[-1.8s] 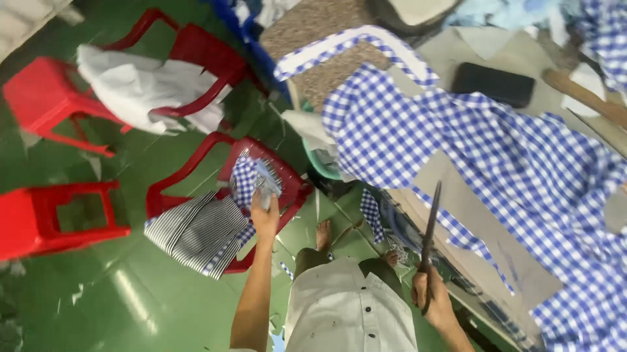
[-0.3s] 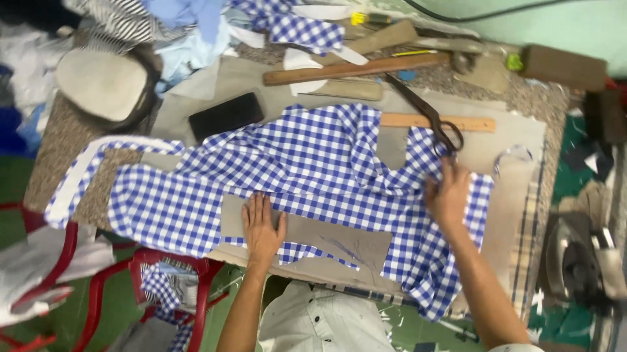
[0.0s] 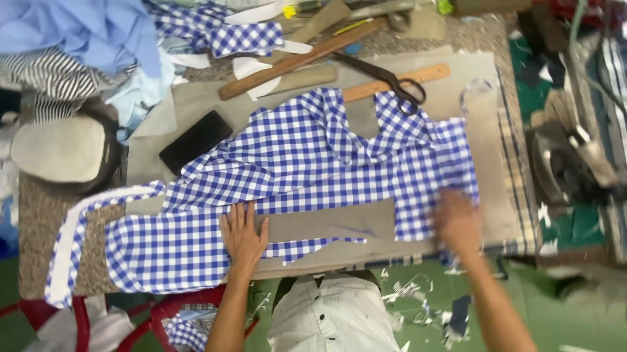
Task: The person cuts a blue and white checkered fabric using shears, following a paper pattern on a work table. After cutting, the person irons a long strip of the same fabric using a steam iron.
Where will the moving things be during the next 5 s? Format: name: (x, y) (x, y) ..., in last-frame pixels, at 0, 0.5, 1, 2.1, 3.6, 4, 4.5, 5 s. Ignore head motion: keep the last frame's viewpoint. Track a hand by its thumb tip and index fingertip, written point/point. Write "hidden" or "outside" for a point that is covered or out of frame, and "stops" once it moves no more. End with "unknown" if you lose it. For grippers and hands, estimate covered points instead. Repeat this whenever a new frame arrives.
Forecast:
large blue checkered fabric: (299, 176) (307, 176) (321, 185) (319, 181) (325, 177) stops
checkered strip with white pattern piece: (83, 207) (83, 207) (83, 207) (83, 207) (271, 225) (288, 225) (292, 229) (287, 231)
left hand: (267, 219)/(251, 203) (215, 237)/(187, 228) (231, 258)/(211, 248) (168, 215)/(165, 208) (174, 208)/(172, 204) (188, 222)/(191, 224) (207, 234)/(201, 242) (199, 236)/(196, 239)
right hand: (436, 206)/(441, 188) (395, 207)/(407, 187) (417, 234)/(433, 209) (393, 202)/(406, 182) (348, 292)/(342, 242) (362, 238)/(364, 215) (360, 230)/(369, 208) (360, 230)/(368, 211)

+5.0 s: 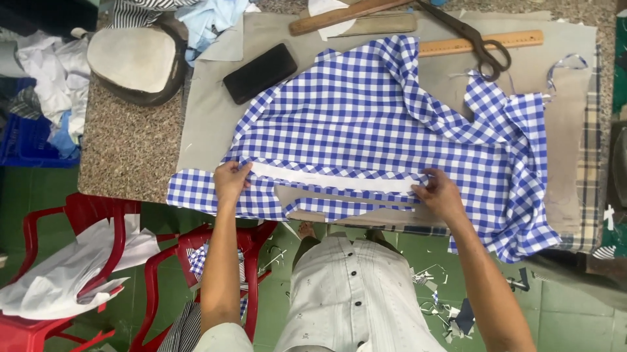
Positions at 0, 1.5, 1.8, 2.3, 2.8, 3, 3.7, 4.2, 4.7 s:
large dark shears: (470, 35) (470, 35) (470, 35) (468, 35) (428, 125) (364, 198) (321, 239) (362, 208) (448, 203)
left hand: (249, 165)/(246, 169) (244, 168)/(237, 170) (227, 164)/(231, 171) (218, 185)/(220, 185) (216, 185)/(197, 169) (220, 188)/(200, 170) (264, 195)/(257, 168) (306, 208)/(289, 184) (412, 210)/(386, 191)
right hand: (411, 190)/(422, 173) (404, 183)/(423, 173) (482, 85)/(485, 68) (491, 59)/(490, 43) (409, 159)/(414, 155) (353, 227)/(351, 225) (311, 274)/(315, 268) (367, 246)/(364, 237) (471, 237)/(457, 231)

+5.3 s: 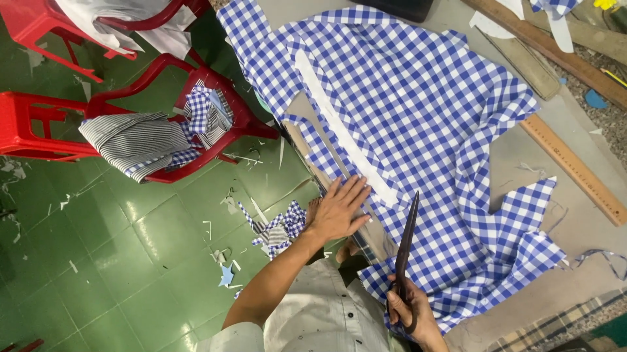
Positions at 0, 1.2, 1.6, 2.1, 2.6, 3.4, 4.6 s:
large dark shears: (404, 256) (358, 237) (368, 237) (418, 284) (436, 273) (419, 261) (383, 215)
large blue checkered fabric: (416, 142) (416, 142) (416, 142) (416, 142) (420, 134) (426, 144) (436, 146)
left hand: (371, 218)/(371, 186) (353, 191)/(371, 166) (355, 190)/(371, 164) (359, 202)/(361, 183) (388, 234)/(391, 234) (388, 226)/(390, 228) (383, 228)/(386, 233)
right hand: (388, 293)/(385, 278) (330, 256)/(324, 245) (346, 258)/(336, 250) (426, 329)/(417, 317) (457, 300)/(443, 301) (443, 282)/(430, 286) (397, 239)/(391, 246)

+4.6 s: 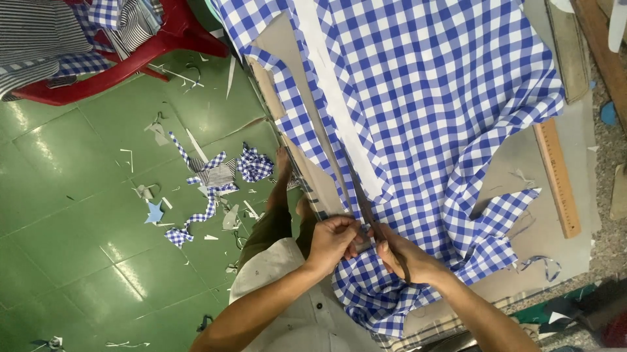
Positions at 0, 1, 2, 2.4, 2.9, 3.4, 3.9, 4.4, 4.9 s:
large dark shears: (368, 217) (358, 178) (342, 150) (336, 127) (326, 95) (312, 58) (299, 26) (287, 9) (316, 102)
large blue checkered fabric: (431, 127) (423, 113) (412, 61) stops
thin checkered trimming: (351, 200) (341, 192) (324, 137) (322, 131) (320, 128) (318, 121) (319, 120) (317, 133) outside
left hand: (359, 223)/(361, 228) (357, 226)/(353, 229) (323, 108)/(324, 115) (321, 109)/(322, 116) (319, 111)/(321, 115) (313, 108)/(319, 112) (315, 110)/(320, 115) (315, 109)/(320, 114) outside
right hand: (378, 246)/(364, 242) (375, 217)/(356, 214) (353, 200)/(342, 175) (349, 164)/(335, 153) (340, 119)/(326, 138) (325, 77)/(319, 118) (315, 45)/(313, 92) (296, 29)/(296, 81) (322, 147)/(311, 157)

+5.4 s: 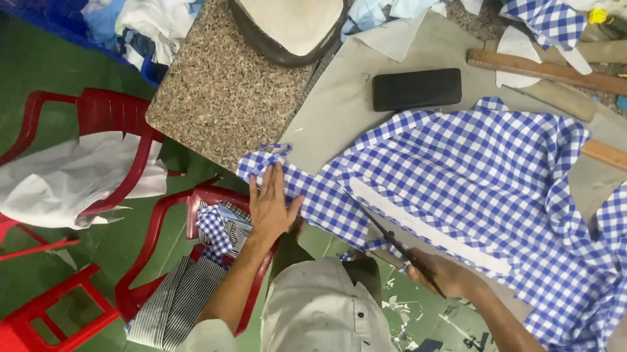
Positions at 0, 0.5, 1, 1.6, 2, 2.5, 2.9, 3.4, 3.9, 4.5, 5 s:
large dark shears: (392, 240) (357, 217) (365, 253) (319, 233) (309, 210) (329, 232) (434, 339) outside (566, 320) (583, 279) (569, 272)
large blue checkered fabric: (480, 191) (480, 191) (480, 191) (498, 203) (495, 201) (488, 190) stops
wide checkered offcut: (309, 196) (305, 197) (269, 129) outside outside outside outside hidden hidden hidden hidden
left hand: (304, 196)/(281, 167) (304, 202)/(295, 175) (261, 75)/(268, 86) (323, 173)/(320, 165) (321, 169)/(321, 170) (324, 165)/(321, 168) (341, 218)/(341, 212) (489, 301)/(482, 265) (501, 293)/(491, 260) (543, 296)/(506, 270) (541, 295)/(505, 269)
right hand: (406, 270)/(401, 264) (357, 253)/(371, 248) (367, 294)/(353, 288) (318, 263)/(299, 265) (305, 236)/(284, 232) (330, 268)/(315, 272) outside outside outside/(557, 349) outside/(589, 296) (608, 301)/(578, 288)

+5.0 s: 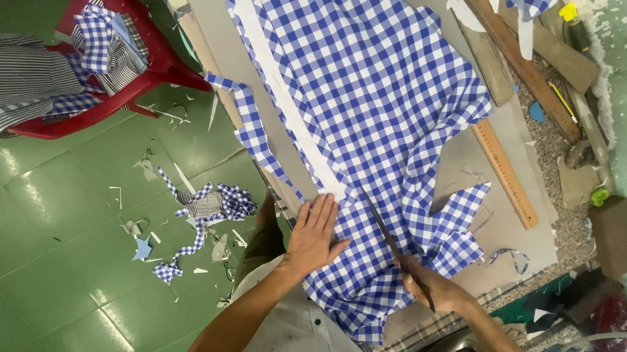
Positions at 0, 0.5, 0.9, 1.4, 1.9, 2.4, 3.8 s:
large dark shears: (391, 242) (378, 221) (363, 197) (353, 178) (347, 166) (336, 143) (304, 73)
left hand: (351, 241)/(337, 202) (350, 240)/(337, 203) (324, 175)/(302, 133) (320, 170)/(300, 131) (317, 168)/(297, 128) (315, 156)/(298, 120) (258, 30)/outside
right hand: (402, 275)/(390, 263) (389, 255)/(381, 255) (375, 233)/(366, 228) (360, 214)/(353, 204) (352, 202)/(349, 184) (335, 167)/(339, 171) (305, 94)/(304, 113)

